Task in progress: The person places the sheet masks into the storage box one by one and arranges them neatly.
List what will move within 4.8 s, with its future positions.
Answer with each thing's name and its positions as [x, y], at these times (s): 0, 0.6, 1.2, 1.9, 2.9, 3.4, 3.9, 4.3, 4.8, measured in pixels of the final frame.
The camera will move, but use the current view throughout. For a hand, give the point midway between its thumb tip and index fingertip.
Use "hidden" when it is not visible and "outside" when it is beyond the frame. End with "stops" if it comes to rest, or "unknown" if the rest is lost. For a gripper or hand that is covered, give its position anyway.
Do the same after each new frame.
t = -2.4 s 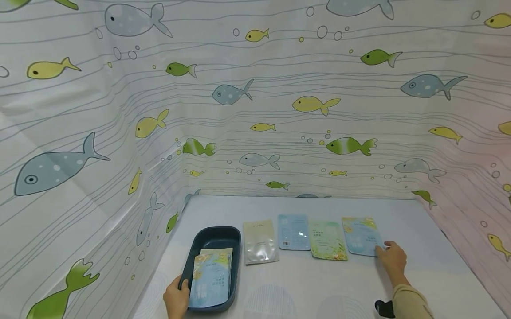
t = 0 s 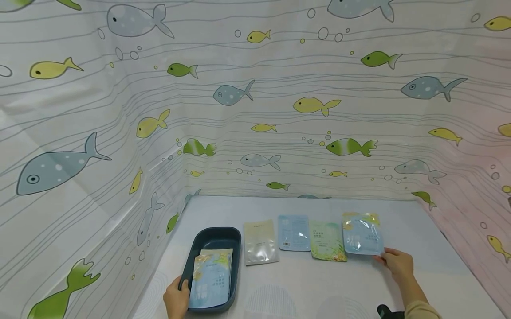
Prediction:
blue sheet mask packet with yellow floral top: [363, 233] [352, 234] [333, 235] [301, 229] [248, 251] [234, 262] [223, 271] [214, 279] [214, 279]
right hand: [380, 255] [368, 257] [347, 256] [316, 247] [263, 263] [246, 273] unknown

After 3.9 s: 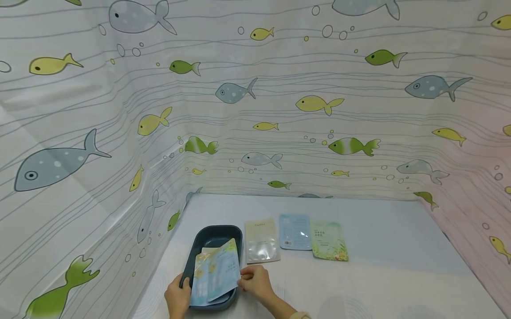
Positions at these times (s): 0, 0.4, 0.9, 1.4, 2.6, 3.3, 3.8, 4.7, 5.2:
blue sheet mask packet with yellow floral top: [224, 270] [214, 278] stops
green sheet mask packet: [329, 240] [329, 240] [329, 240] [329, 240] [328, 242] [330, 243] [323, 240] [289, 239] [269, 245]

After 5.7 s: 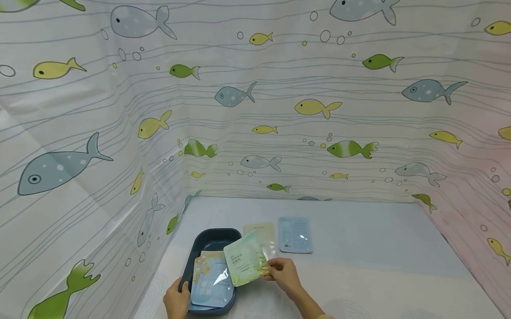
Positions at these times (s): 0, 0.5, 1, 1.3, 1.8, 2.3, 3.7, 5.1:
green sheet mask packet: [246, 260] [231, 264] [218, 272] [214, 275] [213, 278] [211, 280] stops
right hand: [262, 270] [246, 274] [231, 280] [226, 282] unknown

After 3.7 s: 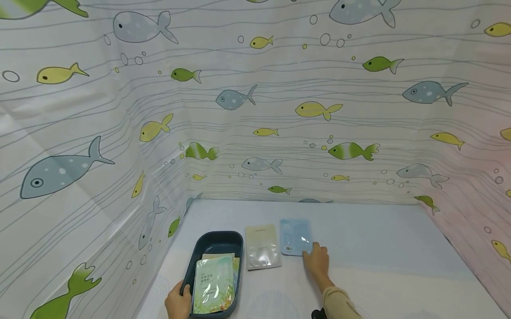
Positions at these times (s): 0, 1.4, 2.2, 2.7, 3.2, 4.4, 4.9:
plain light blue sheet mask packet: [296, 237] [302, 242] [297, 235] [268, 244] [237, 264] [215, 282] [213, 285]
right hand: [305, 249] [317, 257] [311, 251] [285, 258] [254, 274] [224, 295] [237, 274]

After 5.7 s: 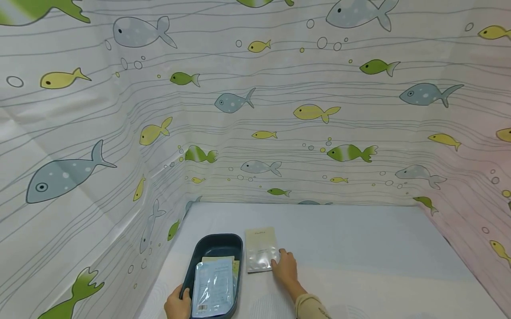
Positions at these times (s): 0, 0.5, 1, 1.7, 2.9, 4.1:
cream and silver sheet mask packet: [262, 249] [260, 249] [261, 251] [265, 247] [249, 250] hidden

